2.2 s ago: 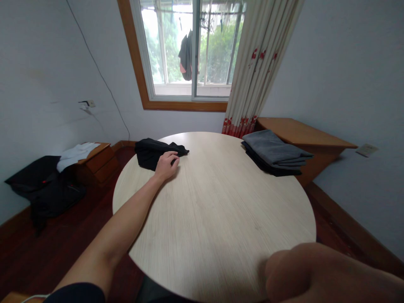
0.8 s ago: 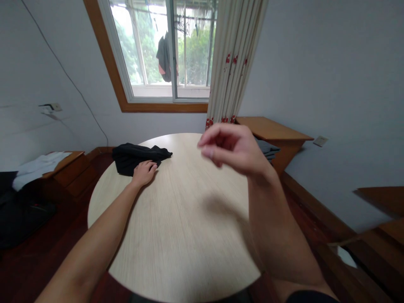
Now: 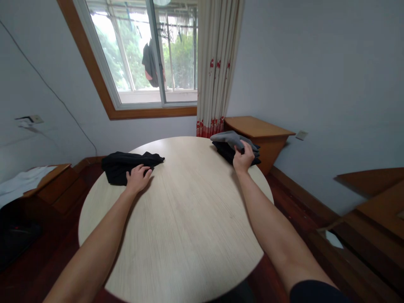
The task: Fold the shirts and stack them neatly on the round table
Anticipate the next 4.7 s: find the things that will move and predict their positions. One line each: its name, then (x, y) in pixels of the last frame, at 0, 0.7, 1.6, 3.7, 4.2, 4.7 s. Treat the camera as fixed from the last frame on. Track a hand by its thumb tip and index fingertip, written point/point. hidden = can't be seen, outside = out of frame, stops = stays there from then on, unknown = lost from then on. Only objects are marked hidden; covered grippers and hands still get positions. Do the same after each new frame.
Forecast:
gray printed sweatshirt: (232, 140) (188, 179) (177, 173) (199, 189) (204, 198) (203, 205)
left hand: (151, 171)/(150, 169) (176, 185)/(171, 170) (122, 161)/(125, 164) unknown
right hand: (236, 147)/(236, 144) (205, 178)/(200, 168) (231, 153)/(236, 150) (221, 157)/(222, 162) (205, 174)/(205, 169) (193, 194)/(186, 190)

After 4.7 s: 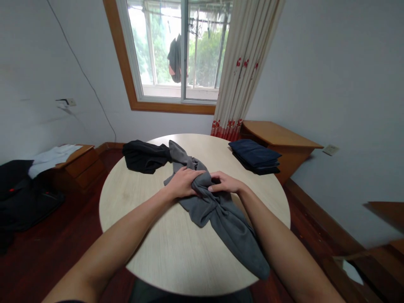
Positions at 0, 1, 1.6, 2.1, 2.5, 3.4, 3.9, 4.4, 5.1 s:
gray printed sweatshirt: (213, 202) (134, 151) stops
navy blue garment: (255, 153) (255, 153) (255, 153) (246, 153) (246, 154) (202, 176) (199, 175) (204, 179) (203, 186)
left hand: (201, 194)/(205, 172) (166, 166)/(167, 160) (185, 182)/(185, 171) (189, 181)/(189, 178) (189, 180)/(189, 180) unknown
right hand: (207, 189)/(200, 184) (248, 166)/(247, 162) (240, 163)/(244, 155) (241, 171)/(238, 170) (241, 171)/(241, 161) (198, 182)/(198, 155) (210, 167)/(215, 148) (223, 163)/(221, 160) (216, 178)/(222, 179)

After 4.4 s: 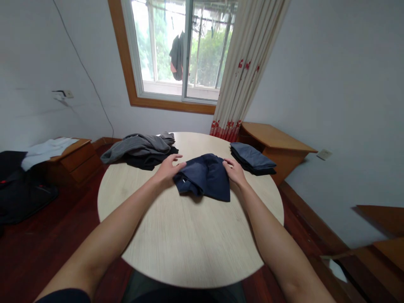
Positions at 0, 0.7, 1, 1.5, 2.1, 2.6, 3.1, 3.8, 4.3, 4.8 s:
navy blue garment: (203, 177) (202, 183) (195, 170) (195, 173) (193, 178) (182, 174) (191, 177) (201, 178) (190, 153) (198, 169)
left hand: (186, 164)/(183, 157) (189, 182)/(189, 178) (166, 153)/(170, 152) (171, 170)/(181, 161) (179, 174)/(177, 172) (164, 144)/(162, 141) (195, 188)/(199, 169) (189, 167)/(189, 161) (155, 148)/(150, 133) (187, 169)/(193, 162)
right hand: (222, 162)/(220, 159) (215, 176)/(221, 177) (229, 159)/(229, 158) (222, 177)/(218, 161) (219, 175)/(218, 176) (211, 172)/(211, 161) (210, 180)/(209, 177) (205, 178)/(204, 166) (233, 157)/(233, 155) (206, 173)/(202, 164)

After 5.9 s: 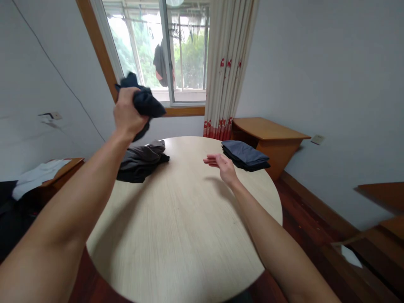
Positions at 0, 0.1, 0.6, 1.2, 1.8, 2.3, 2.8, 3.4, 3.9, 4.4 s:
navy blue garment: (141, 101) (119, 94) (117, 154) stops
blue-gray polo shirt: (246, 152) (246, 152) (246, 152) (245, 153) (189, 172) (187, 169) (186, 168) (186, 178) (184, 180) (188, 216)
left hand: (152, 115)/(142, 96) (143, 119)/(135, 104) (155, 152)/(149, 141) (182, 201)/(178, 180) (183, 195)/(181, 170) (182, 185)/(184, 186) (190, 192)/(190, 186) (188, 185)/(187, 182) (167, 164)/(174, 171) (167, 166)/(168, 169)
right hand: (217, 154)/(206, 159) (219, 154)/(211, 159) (244, 164)/(244, 159) (242, 166)/(244, 160) (195, 179)/(190, 177) (210, 177)/(208, 165) (203, 176)/(202, 169) (196, 174)/(195, 174) (203, 177)/(202, 168) (209, 168)/(210, 167)

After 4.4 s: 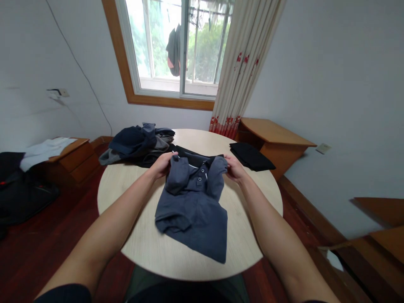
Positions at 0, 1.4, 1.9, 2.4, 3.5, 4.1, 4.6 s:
blue-gray polo shirt: (196, 202) (195, 199) (202, 196) (201, 195) (197, 187) (186, 153) (169, 147)
left hand: (179, 153)/(179, 157) (186, 172)/(186, 169) (184, 169)/(175, 176) (183, 166)/(179, 168) (179, 170)/(180, 156) (175, 145)/(173, 135) unknown
right hand: (220, 160)/(219, 160) (208, 178)/(197, 177) (234, 164)/(228, 163) (209, 172)/(213, 170) (216, 172)/(218, 161) (221, 154)/(215, 152) (245, 162)/(248, 157)

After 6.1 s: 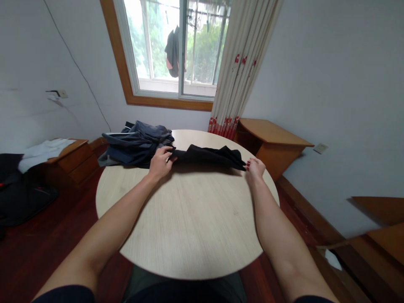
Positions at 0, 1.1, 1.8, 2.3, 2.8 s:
black shirt: (207, 157) (200, 187) (204, 160) (187, 178) (195, 185)
left hand: (175, 158)/(176, 158) (194, 193)/(196, 178) (156, 148)/(153, 145) (163, 144)/(163, 146) (183, 156)/(183, 158)
right hand: (248, 158)/(248, 158) (203, 174)/(204, 166) (259, 157)/(258, 155) (196, 177)/(193, 170) (199, 170)/(198, 171)

